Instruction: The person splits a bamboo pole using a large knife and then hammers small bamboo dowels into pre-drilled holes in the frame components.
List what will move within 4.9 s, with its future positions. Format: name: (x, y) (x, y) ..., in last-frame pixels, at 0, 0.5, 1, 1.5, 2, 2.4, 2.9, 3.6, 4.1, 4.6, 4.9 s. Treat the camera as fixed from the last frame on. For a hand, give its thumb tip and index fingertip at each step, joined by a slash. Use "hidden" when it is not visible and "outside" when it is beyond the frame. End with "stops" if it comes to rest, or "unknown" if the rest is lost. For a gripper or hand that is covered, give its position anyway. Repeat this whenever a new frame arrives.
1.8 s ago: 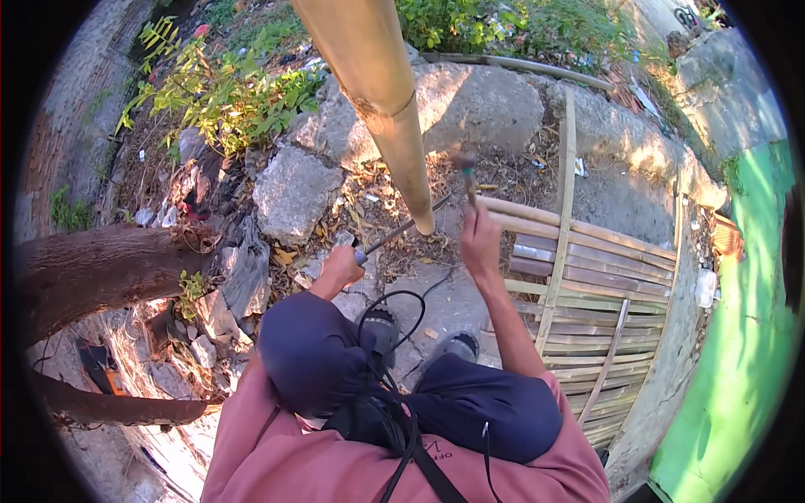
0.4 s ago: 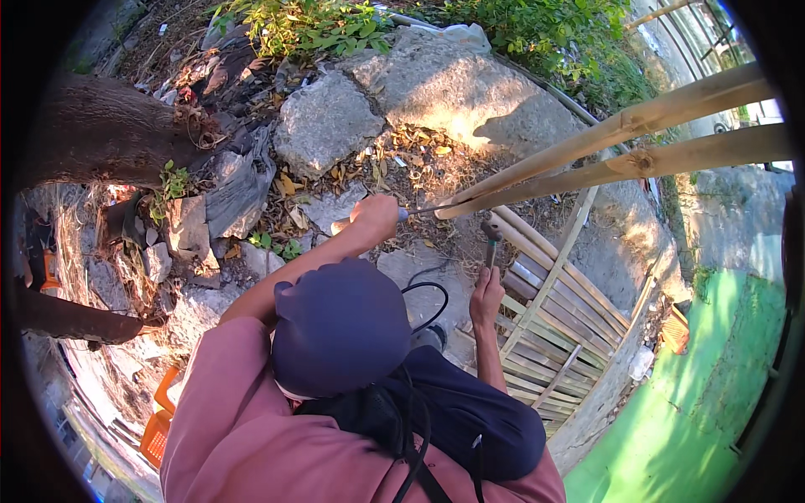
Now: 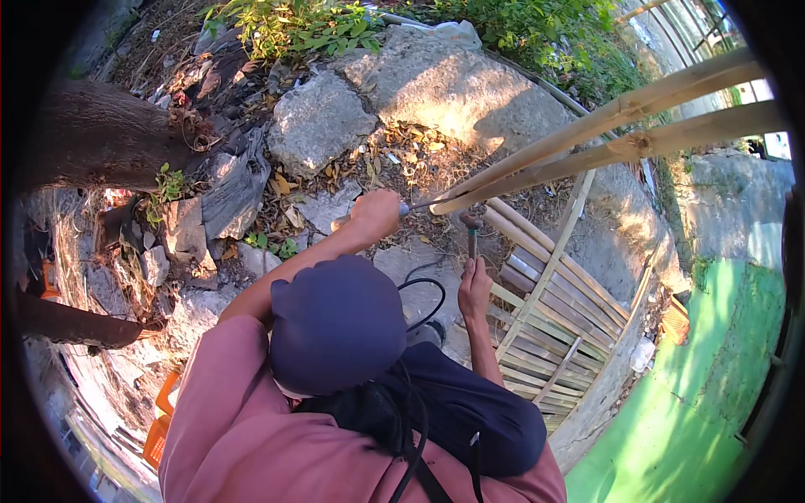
large knife (machete): (419, 206) (398, 204) (399, 197) (396, 195) (399, 200) (401, 201) (394, 195) (403, 198) (395, 193) (389, 187) (385, 188)
hammer with teal grip: (473, 244) (496, 247) (480, 227) (467, 219) (481, 223) (474, 225) (523, 196) (490, 215) (476, 214) (523, 186) (465, 213)
bamboo pole: (610, 136) (498, 94) (482, 103) (447, 87) (459, 109) (458, 118) (443, 92) (459, 100) (415, 63) (391, 43) (393, 46)
left hand: (387, 219)/(383, 211) (358, 215)/(356, 208) (352, 203)/(353, 196) (355, 199)/(355, 191) (355, 200)/(359, 192) (355, 199)/(359, 191) (349, 200)/(351, 192) (358, 199)/(360, 191) (358, 199)/(358, 192) (352, 193)/(349, 185) (360, 190)/(357, 182)
right hand: (470, 258)/(468, 265) (493, 257)/(484, 265) (479, 240)/(473, 246) (466, 228)/(464, 233) (480, 228)/(479, 234) (471, 231)/(471, 236) (511, 210)/(508, 213) (491, 222)/(490, 227) (470, 233)/(472, 238) (509, 202)/(508, 206) (469, 223)/(468, 228)

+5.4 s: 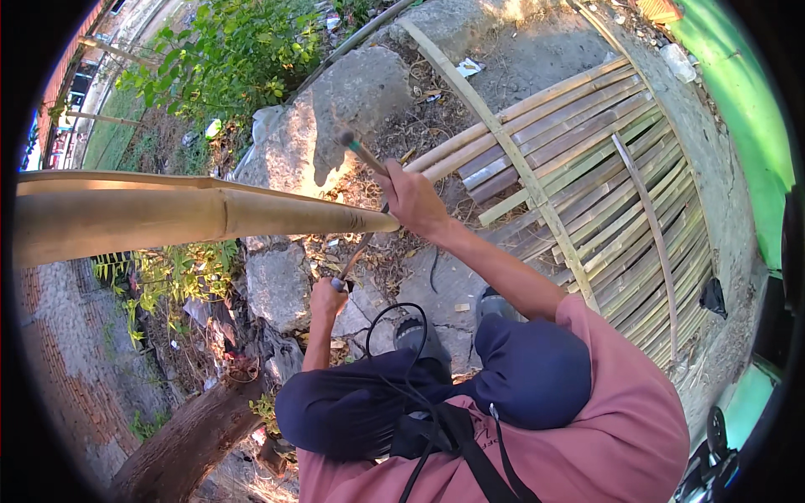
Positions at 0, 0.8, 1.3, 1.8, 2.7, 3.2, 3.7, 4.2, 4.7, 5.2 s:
large knife (machete): (356, 257) (357, 255) (357, 253) (358, 252) (368, 246) (369, 244) (376, 250) (369, 243) (377, 236) (380, 236)
hammer with teal grip: (371, 161) (373, 175) (392, 197) (386, 172) (398, 191) (412, 209) (424, 213) (416, 189) (398, 236) (393, 224)
bamboo pole: (224, 211) (230, 206) (235, 197) (232, 192) (246, 174) (248, 169) (266, 181) (232, 151) (301, 82) (349, 51)
left hand: (342, 288)/(336, 286) (346, 288)/(337, 287) (347, 286)/(339, 283) (345, 286)/(338, 284) (348, 285)/(342, 282) (353, 281)/(344, 279) (353, 281)/(345, 277) (351, 282)/(342, 278) (362, 271)/(357, 266) (373, 267)/(366, 263)
right hand: (384, 179)/(395, 178) (389, 190)/(398, 189) (405, 210)/(413, 206) (397, 184)/(406, 183) (407, 197)/(414, 196) (422, 208)/(430, 209) (428, 207)/(435, 207) (426, 195)/(434, 198) (423, 231)/(429, 228) (420, 220)/(428, 216)

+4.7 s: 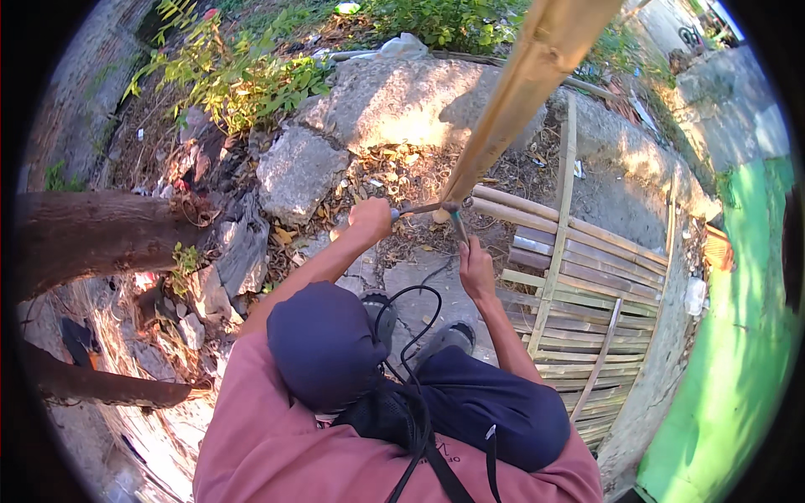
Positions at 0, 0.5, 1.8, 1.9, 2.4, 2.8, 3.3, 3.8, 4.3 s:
large knife (machete): (419, 210) (417, 212) (371, 210) (345, 223) (339, 231) (294, 196) (458, 197) (567, 356) hidden
hammer with teal grip: (460, 229) (461, 216) (548, 356) (551, 358) (565, 368) stops
bamboo pole: (535, 73) (587, 100) (513, 172) (506, 183) (505, 197) (498, 179) (576, 194) (576, 194) (532, 157)
split bamboo half: hidden (594, 87) (489, 156) (484, 160) (476, 171) hidden hidden hidden hidden
left hand: (382, 224)/(379, 217) (393, 229)/(388, 221) (335, 216)/(327, 206) (313, 229)/(305, 220) (294, 229)/(286, 221) (228, 228)/(220, 217) (420, 232)/(403, 221) (525, 357)/(541, 342) (496, 182)/(490, 150)
right hand: (464, 240)/(466, 241) (466, 230)/(471, 233) (544, 349)/(550, 349) (547, 358)/(553, 357) (467, 236)/(475, 212) (439, 183)/(432, 151) (465, 241)/(433, 238) (544, 345)/(531, 336) (513, 420)/(509, 427)

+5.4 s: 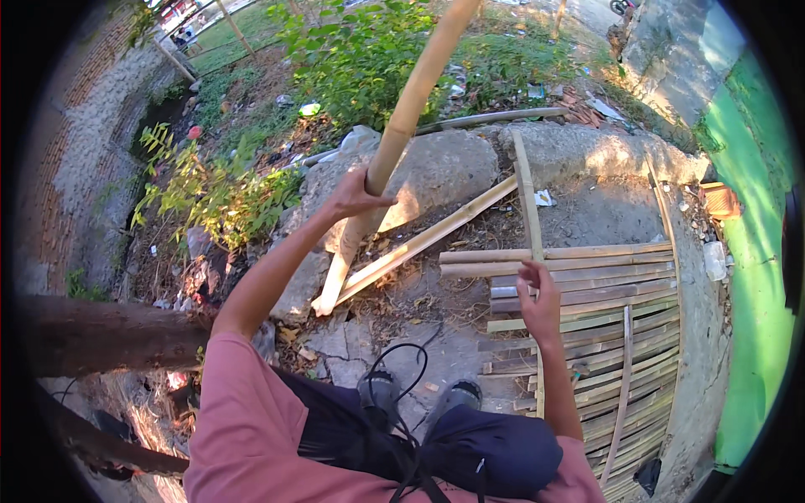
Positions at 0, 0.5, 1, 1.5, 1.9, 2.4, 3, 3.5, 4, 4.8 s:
bamboo pole: (392, 145) (196, 156) (190, 113) (346, 87) (641, 315) (599, 323) (596, 332) (691, 408) outside outside
left hand: (387, 198)/(374, 178) (208, 132)/(196, 127) (74, 113)/(73, 99) (364, 3)/outside (544, 265)/(547, 238) (512, 321)/(512, 298) (488, 324)/(494, 301) (472, 305)/(479, 271) (430, 304)/(446, 264) (448, 314)/(448, 229)
right hand: (520, 279)/(524, 261) (466, 240)/(468, 211) (403, 257)/(407, 199) (644, 207)/(624, 181) (576, 352)/(573, 342) (491, 352)/(489, 342) (627, 339)/(628, 320) (669, 308)/(669, 262) (664, 173)/(620, 84) (430, 129)/(502, 56)

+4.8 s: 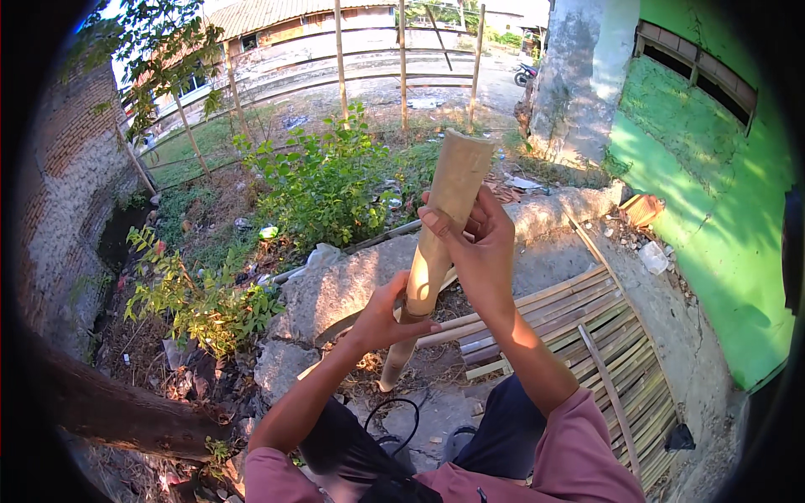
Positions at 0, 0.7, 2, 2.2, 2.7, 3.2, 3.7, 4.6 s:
large knife (machete): (595, 455) (595, 455) (624, 379) (629, 363) (494, 185) (425, 211) (396, 210) (377, 206)
bamboo pole: (428, 270) (335, 295) (361, 254) (369, 256) (383, 258) (381, 261) (368, 261) (362, 263)
left hand: (440, 325)/(428, 277) (339, 290)/(334, 246) (399, 301)/(389, 269) (409, 291)/(392, 285) (422, 303)/(402, 296) (416, 307)/(405, 298) (412, 308)/(397, 296) (404, 314)/(403, 291)
right hand: (427, 211)/(442, 184) (603, 401)/(612, 393) (609, 443)/(598, 454) (624, 384)/(608, 392) (533, 317)/(486, 329) (441, 340)/(426, 342) (416, 349)/(411, 343) (399, 351)/(398, 342)

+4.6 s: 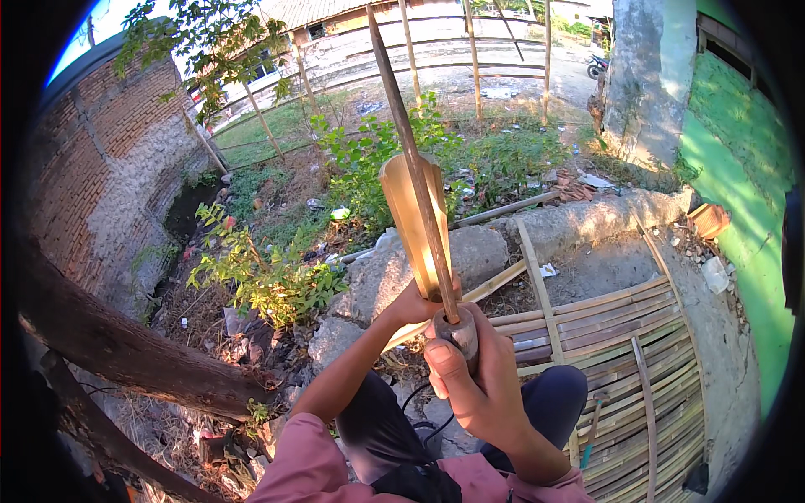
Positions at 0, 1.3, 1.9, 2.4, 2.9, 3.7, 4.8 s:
large knife (machete): (424, 201) (418, 199) (346, 186) (302, 153) (212, 193) (337, 259) (410, 283)
hammer with teal grip: (591, 434) (591, 434) (591, 434) (591, 434) (596, 404) (579, 190) (487, 179)
bamboo pole: (421, 251) (436, 220) (448, 254) (470, 274) (379, 257) (376, 187) hidden
left hand: (456, 305)/(459, 282) (440, 248)/(437, 277) (386, 35)/(340, 66) unknown
right hand: (430, 339)/(434, 331) (420, 301)/(426, 300) (390, 284)/(416, 283) (374, 286)/(400, 264) (599, 399)/(606, 405) (569, 217)/(578, 224) (425, 243)/(478, 228)

